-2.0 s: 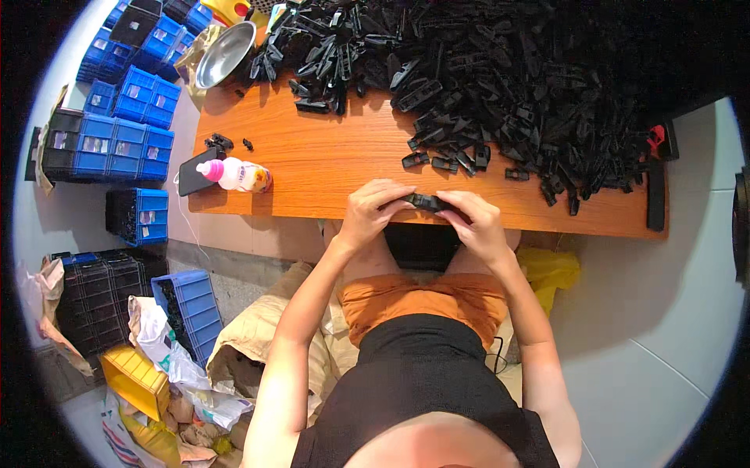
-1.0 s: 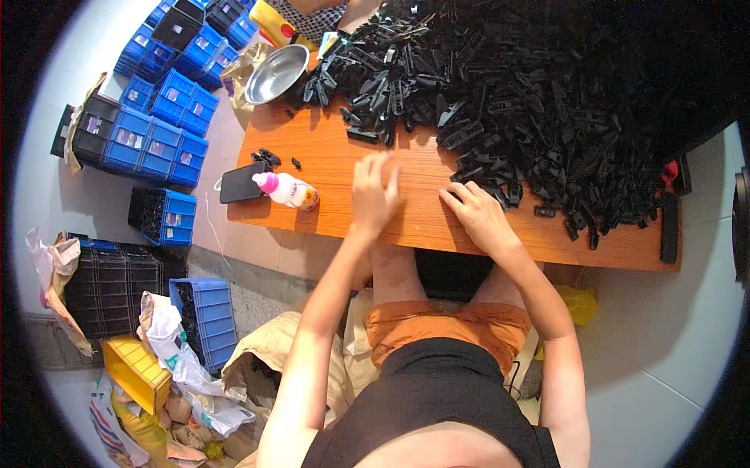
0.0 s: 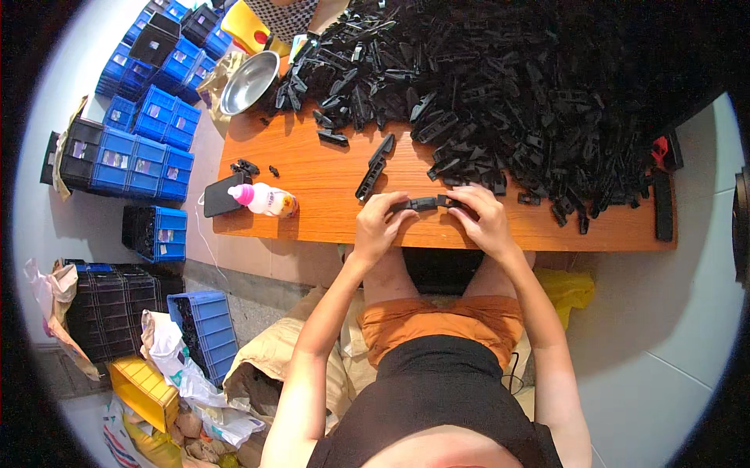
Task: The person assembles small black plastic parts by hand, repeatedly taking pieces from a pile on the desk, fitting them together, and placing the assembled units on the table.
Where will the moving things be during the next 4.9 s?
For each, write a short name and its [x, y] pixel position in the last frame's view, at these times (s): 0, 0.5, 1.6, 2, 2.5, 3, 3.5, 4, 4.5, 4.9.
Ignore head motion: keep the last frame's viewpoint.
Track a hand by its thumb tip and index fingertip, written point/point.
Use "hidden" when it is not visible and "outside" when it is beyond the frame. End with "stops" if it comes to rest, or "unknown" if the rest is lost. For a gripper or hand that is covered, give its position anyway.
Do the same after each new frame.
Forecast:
long black plastic clip: [370, 180] [370, 180] [369, 205] [423, 216] [428, 221] [431, 226] hidden hidden hidden hidden
small black plastic cap: [455, 181] [455, 181] [407, 203] [458, 200] [451, 220] [446, 226] hidden hidden hidden hidden
long black plastic clip: [382, 150] [382, 150] [382, 150] [382, 150] [382, 150] [382, 150] [383, 175] [397, 203] [416, 215] [429, 236]
small black plastic cap: hidden hidden [475, 192] [475, 192] [475, 192] [475, 192] [472, 194] [464, 202] [439, 217] [442, 239]
left hand: [409, 211]/[400, 194] [411, 217]/[407, 201] [350, 203]/[364, 197] [414, 223]/[411, 210] [423, 228]/[421, 213] [425, 232]/[426, 217] [390, 181]/[375, 168] [384, 200]/[399, 179] [404, 218]/[406, 204] [418, 239]/[424, 227]
right hand: [451, 211]/[449, 194] [445, 219]/[443, 205] [407, 207]/[404, 189] [464, 203]/[459, 189] [455, 225]/[450, 211] [448, 236]/[447, 221] [470, 203]/[471, 187] [460, 210]/[461, 193] [439, 227]/[439, 209] [434, 215]/[435, 202]

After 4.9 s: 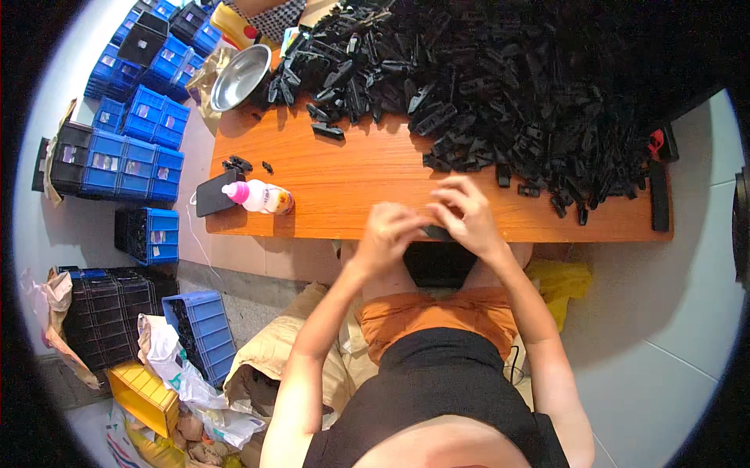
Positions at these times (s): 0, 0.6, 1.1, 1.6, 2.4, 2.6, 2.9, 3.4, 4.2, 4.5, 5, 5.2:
long black plastic clip: [328, 131] [338, 139] [359, 171] [411, 205] [415, 212] [416, 213] [417, 210] [413, 214] hidden hidden hidden hidden
small black plastic cap: [436, 163] [436, 166] [430, 181] [439, 203] [432, 212] [434, 214] [434, 210] [426, 215] hidden hidden hidden hidden
long black plastic clip: hidden hidden hidden hidden hidden hidden hidden hidden hidden [384, 147] [415, 177] [421, 169]
long black plastic clip: hidden hidden hidden hidden hidden hidden hidden hidden [318, 152] [334, 184] [347, 180] [347, 180]
left hand: [419, 233]/[425, 221] [347, 141]/[336, 130] [360, 171]/[346, 151] [402, 213]/[397, 195] [404, 217]/[404, 204] [404, 218]/[405, 205] [404, 216]/[405, 203] [411, 220]/[412, 207] [369, 115]/[359, 99] [391, 148]/[381, 128] [424, 183]/[407, 155] [419, 183]/[422, 168]
right hand: [435, 209]/[436, 195] [439, 178]/[444, 167] [438, 188]/[435, 170] [441, 213]/[436, 195] [444, 219]/[436, 203] [444, 221]/[436, 204] [445, 218]/[437, 201] [433, 223]/[427, 207] [456, 239]/[455, 221] [441, 199]/[449, 174] [460, 198]/[461, 184] [475, 199]/[472, 177]

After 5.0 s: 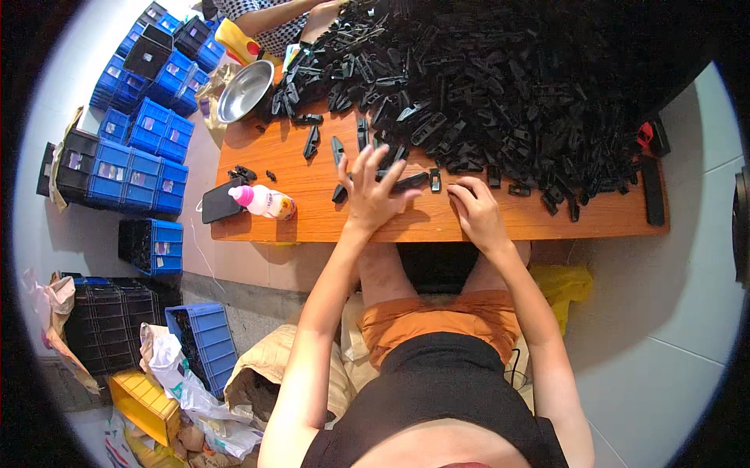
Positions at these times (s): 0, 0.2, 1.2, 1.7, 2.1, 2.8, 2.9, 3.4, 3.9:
long black plastic clip: [409, 183] [414, 175] [432, 215] [428, 222] [426, 220] hidden hidden hidden hidden
small black plastic cap: hidden [465, 192] [448, 201] [449, 221] [439, 222] hidden hidden hidden hidden
long black plastic clip: hidden hidden [381, 169] [381, 169] [381, 169] [372, 177] [376, 179] [419, 211] [418, 212]
small black plastic cap: [435, 180] [435, 180] [435, 180] [435, 180] [435, 180] [452, 189] [454, 190] [439, 207] [432, 213]
left hand: [418, 188]/[400, 162] [413, 189]/[415, 174] [421, 223]/[416, 205] [420, 229]/[415, 214] [422, 229]/[420, 214] [366, 187]/[349, 163] [375, 192]/[362, 173] [418, 224]/[414, 203] [422, 225]/[418, 205]
right hand: [452, 201]/[452, 188] [467, 201]/[463, 180] [453, 212]/[450, 192] [455, 232]/[449, 213] [443, 230]/[438, 213] [454, 196]/[451, 182] [458, 198]/[455, 185] [447, 218]/[444, 203] [439, 225]/[436, 210]

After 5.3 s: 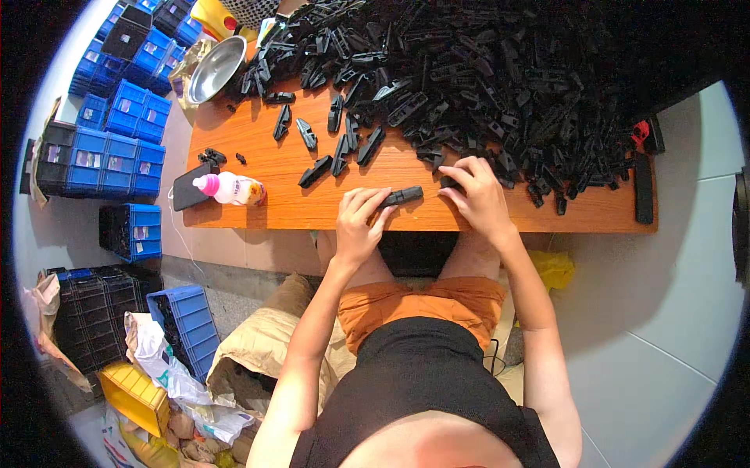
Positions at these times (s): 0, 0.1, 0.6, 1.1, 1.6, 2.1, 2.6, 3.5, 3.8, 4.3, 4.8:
small black plastic cap: [450, 181] [454, 178] [422, 195] [426, 203] [422, 206] hidden hidden hidden hidden hidden hidden
long black plastic clip: [370, 146] [370, 146] [370, 146] [370, 146] [370, 146] [386, 165] [421, 209] [419, 212] hidden hidden hidden
small black plastic cap: hidden hidden hidden hidden hidden [447, 164] [456, 172] [436, 214] hidden hidden hidden
long black plastic clip: [340, 157] [340, 157] [340, 157] [340, 157] [340, 157] [340, 157] [340, 157] [340, 157] [340, 157] [349, 136] [399, 191]
left hand: [390, 209]/[387, 191] [393, 211]/[392, 192] [398, 208]/[397, 190] [397, 211]/[398, 193] [403, 215]/[405, 198] [371, 182]/[376, 163] [402, 220]/[404, 210] [410, 218]/[412, 203] [401, 246]/[401, 230] [361, 146]/[344, 125] [387, 191]/[385, 178]
right hand: [446, 192]/[446, 169] [449, 187]/[451, 169] [425, 204]/[425, 183] [439, 213]/[429, 193] [426, 217]/[420, 199] [437, 168]/[445, 162] [456, 184]/[458, 169] [429, 223]/[431, 204] [433, 197]/[443, 169] [436, 175]/[441, 152] [458, 178]/[460, 160]

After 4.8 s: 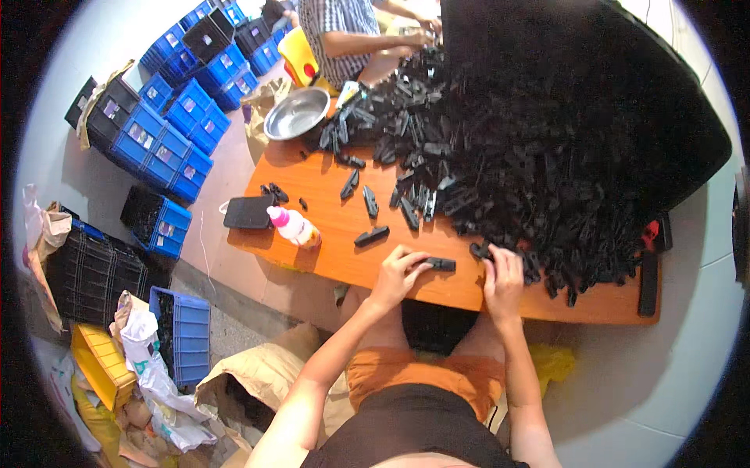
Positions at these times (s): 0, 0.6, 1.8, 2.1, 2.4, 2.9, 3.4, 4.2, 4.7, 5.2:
small black plastic cap: [487, 253] [458, 278] hidden hidden hidden hidden hidden hidden hidden hidden
long black plastic clip: [371, 236] [371, 236] [390, 248] [434, 269] [432, 269] [435, 300] hidden hidden hidden hidden
small black plastic cap: [477, 250] [477, 250] [461, 261] [466, 264] [456, 265] [452, 294] hidden hidden hidden hidden
long black plastic clip: [370, 201] [370, 201] [370, 201] [370, 201] [370, 201] [370, 201] [393, 237] [422, 253] [438, 268] [436, 270]
small black plastic cap: hidden hidden hidden hidden hidden hidden [506, 258] [478, 262] [475, 263] [452, 273]
left hand: [425, 263]/[424, 252] [427, 276]/[429, 264] [384, 255]/[387, 247] [422, 270]/[420, 247] [426, 272]/[422, 246] [403, 232]/[402, 217] [397, 253]/[393, 245] [422, 242]/[421, 226] [426, 271]/[423, 259] [426, 277]/[428, 263]
right hand: [487, 261]/[491, 246] [462, 287]/[463, 272] [465, 264]/[468, 257] [465, 276]/[466, 260] [458, 282]/[456, 266] [457, 303]/[450, 290] [504, 265]/[512, 251] [471, 266]/[477, 250] [476, 268]/[477, 253] [453, 282]/[454, 263]

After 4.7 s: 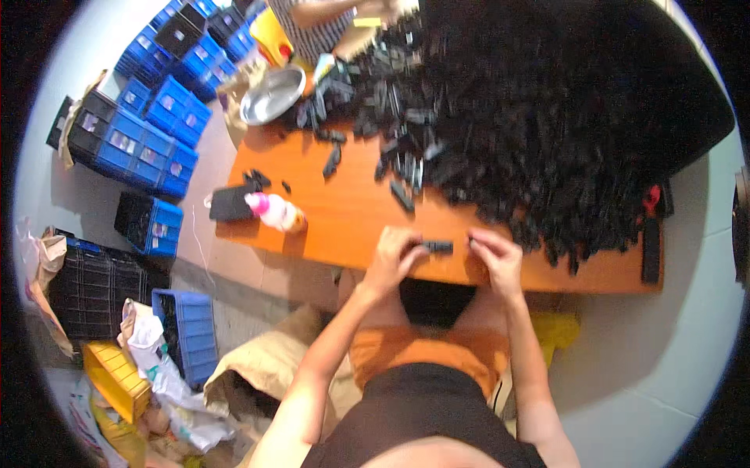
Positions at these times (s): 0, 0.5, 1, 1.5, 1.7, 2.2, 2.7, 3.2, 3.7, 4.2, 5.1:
long black plastic clip: [434, 246] [432, 248] [426, 292] hidden hidden hidden hidden hidden hidden hidden hidden
small black plastic cap: [472, 239] [448, 250] hidden hidden hidden hidden hidden hidden hidden hidden hidden
long black plastic clip: [402, 197] [402, 197] [410, 202] [400, 213] [413, 232] [428, 247] [431, 252] hidden hidden hidden hidden
small black plastic cap: hidden [484, 216] [484, 216] [471, 224] [469, 231] [446, 251] [441, 257] hidden hidden hidden hidden
long black plastic clip: [417, 176] [417, 176] [417, 176] [417, 176] [417, 176] [417, 176] [417, 176] [411, 180] [436, 246] [432, 253] [434, 256]
small black plastic cap: hidden hidden hidden hidden hidden hidden hidden [523, 230] [483, 241] [483, 252] [445, 261]
left hand: [421, 249]/[417, 237] [422, 255]/[423, 241] [402, 204]/[403, 189] [388, 208]/[384, 196] [396, 225]/[396, 215] [415, 252]/[418, 236] [421, 256]/[423, 243] [404, 193]/[406, 179] [422, 255]/[417, 239] [420, 250]/[432, 232] [425, 260]/[427, 249]
right hand: [474, 244]/[473, 228] [450, 259]/[450, 240] [442, 294]/[437, 281] [476, 233]/[481, 228] [467, 241]/[473, 223] [444, 260]/[442, 243] [438, 267]/[437, 249] [517, 236]/[524, 222] [481, 246]/[492, 229] [476, 255]/[479, 239] [446, 270]/[447, 254]

